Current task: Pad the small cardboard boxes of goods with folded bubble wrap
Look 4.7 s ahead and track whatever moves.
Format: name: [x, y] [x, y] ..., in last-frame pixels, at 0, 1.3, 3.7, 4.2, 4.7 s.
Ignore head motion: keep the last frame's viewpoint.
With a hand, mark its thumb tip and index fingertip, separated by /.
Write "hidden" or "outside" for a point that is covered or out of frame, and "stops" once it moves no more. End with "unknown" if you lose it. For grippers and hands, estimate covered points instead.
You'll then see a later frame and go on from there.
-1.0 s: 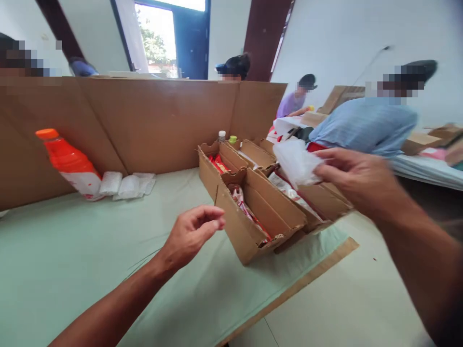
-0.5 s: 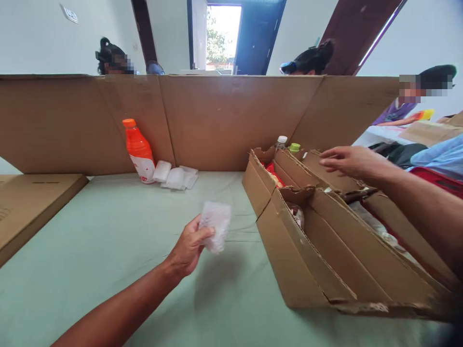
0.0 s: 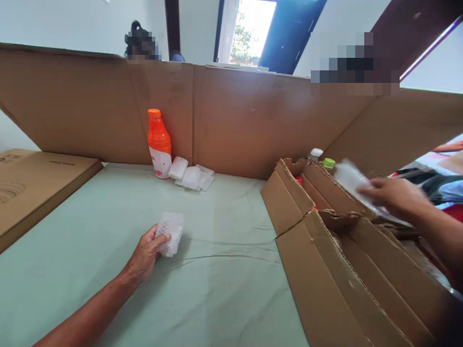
bubble wrap piece: [170, 233] [190, 164] stops
bubble wrap piece: [354, 183] [206, 189] stops
left hand: [173, 232]/[172, 226] [181, 181]/[176, 169] [207, 233]/[212, 226] [207, 233]/[213, 226] [211, 233]/[214, 219]
right hand: [354, 177]/[369, 188] [359, 178]/[348, 180] unknown

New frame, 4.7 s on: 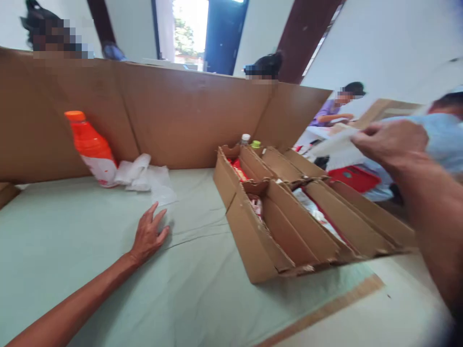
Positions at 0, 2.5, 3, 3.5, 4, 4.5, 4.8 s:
bubble wrap piece: [334, 147] [149, 246] [149, 246] [108, 227] [110, 227] [106, 227] [115, 231]
bubble wrap piece: hidden hidden hidden [213, 147] [131, 165] [126, 164] [126, 164]
left hand: [169, 225]/[170, 211] [134, 245]/[132, 227] [137, 246]/[134, 228] [92, 230]/[90, 218] [93, 229]/[90, 217] [82, 230]/[91, 214] [87, 235]/[105, 216]

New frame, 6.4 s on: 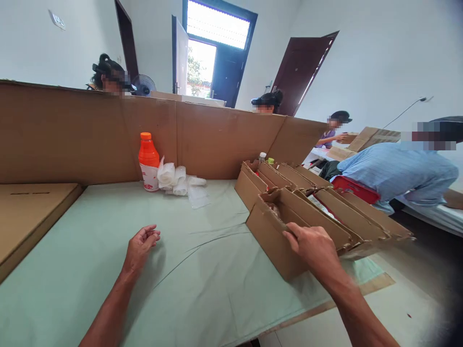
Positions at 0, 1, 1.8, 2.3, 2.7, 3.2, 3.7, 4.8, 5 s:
bubble wrap piece: [198, 197] [198, 197] [198, 197] [198, 197] [197, 193] [199, 195] [206, 252] [200, 278] [200, 277]
bubble wrap piece: [197, 181] [197, 181] [198, 180] [207, 176] stops
small cardboard box of red and white snack packets: [293, 231] [175, 254] [143, 223] [143, 225] [149, 218] [154, 215] [159, 209] stops
left hand: [159, 232]/[156, 227] [148, 292]/[142, 284] [135, 245]/[126, 247] [137, 250]/[129, 259] [136, 243]/[129, 247] [138, 244]/[128, 242] [157, 278]/[146, 250] [194, 301]/[197, 280] [189, 291]/[191, 272]
right hand: [285, 229]/[288, 232] [214, 275]/[207, 263] [205, 189]/[202, 182] [209, 175]/[207, 168] [206, 205]/[203, 206] [207, 203]/[205, 206] [218, 272]/[220, 281] [216, 285]/[206, 285] [218, 282]/[211, 277]

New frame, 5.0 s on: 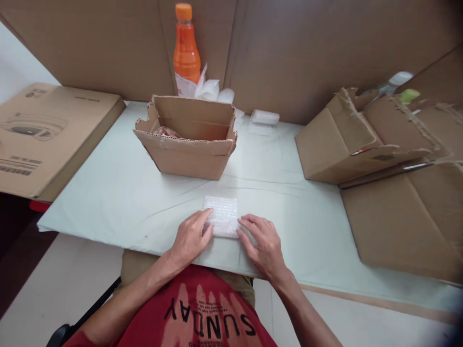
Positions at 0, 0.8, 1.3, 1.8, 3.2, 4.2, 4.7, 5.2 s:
bubble wrap piece: [221, 218] [219, 222] [221, 233] [211, 119] [225, 156] [225, 156] [225, 156] hidden
small cardboard box of red and white snack packets: [189, 139] [189, 139] [189, 139] [190, 138] [232, 167] [166, 157] [95, 141] [78, 90]
left hand: [208, 224]/[214, 211] [203, 222]/[209, 204] [208, 225]/[221, 207] [158, 151]/[168, 130] [187, 194]/[182, 175] [153, 190]/[114, 169] [94, 164]/[44, 152] [91, 109]/[38, 89]
right hand: [238, 230]/[232, 222] [227, 223]/[228, 218] [234, 231]/[230, 230] [225, 116]/[230, 124] [253, 184]/[255, 184] [187, 163]/[192, 145] [165, 167]/[161, 148] [167, 166]/[160, 153]

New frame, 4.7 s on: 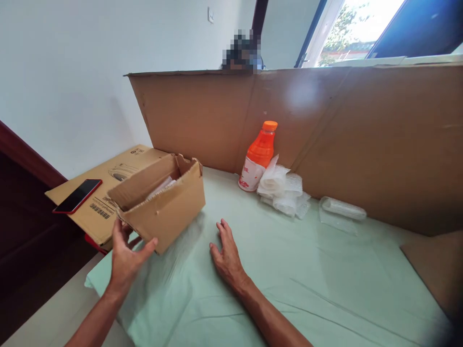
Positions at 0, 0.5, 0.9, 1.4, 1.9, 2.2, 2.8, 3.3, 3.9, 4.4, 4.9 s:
bubble wrap piece: [342, 211] [342, 211] [342, 211] [342, 211] [342, 211] [342, 211] [342, 211] [342, 211] [342, 211] [341, 214] outside
small cardboard box of red and white snack packets: [161, 202] [163, 155] [168, 153] stops
small cardboard box of red snack bags: [438, 270] [438, 270] [438, 270] [438, 270] [438, 270] outside [324, 287] [274, 313] [258, 217] [263, 225] [296, 232]
left hand: [156, 233]/[125, 211] [167, 173]/[141, 156] [172, 189]/[152, 174] [220, 269]/[222, 250] outside outside outside/[270, 323] outside/[250, 339] [257, 247]/[245, 230] [251, 248]/[238, 234] [261, 267]/[235, 229]
right hand: [213, 245]/[215, 222] [217, 245]/[213, 228] [215, 245]/[212, 227] [217, 247]/[214, 231] [462, 294]/outside outside outside outside [328, 281]/[323, 252] [356, 218]/[349, 211] outside

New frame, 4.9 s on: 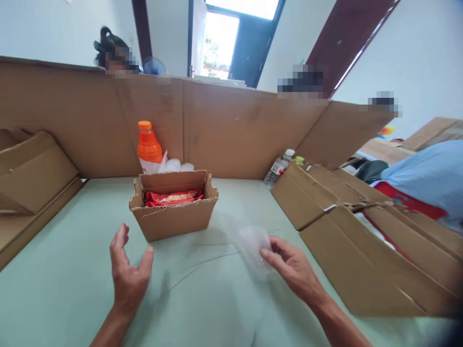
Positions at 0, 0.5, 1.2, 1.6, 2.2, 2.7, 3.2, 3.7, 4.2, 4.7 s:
bubble wrap piece: [253, 247] [199, 297] [188, 307] [205, 303] [206, 311] [204, 289] [206, 286] [206, 294] [205, 290] [205, 298]
left hand: [152, 245]/[125, 226] [188, 310]/[178, 280] outside/[195, 337] outside/[192, 332] outside outside [179, 333]/[185, 303] outside/[193, 332] [185, 338]/[191, 311] [183, 326]/[187, 303]
right hand: [261, 249]/[255, 246] [218, 346]/[208, 317] [199, 296]/[197, 275] [218, 274]/[222, 253] [222, 281]/[225, 254] outside/[210, 324] outside outside outside/[203, 343] outside/[206, 335]

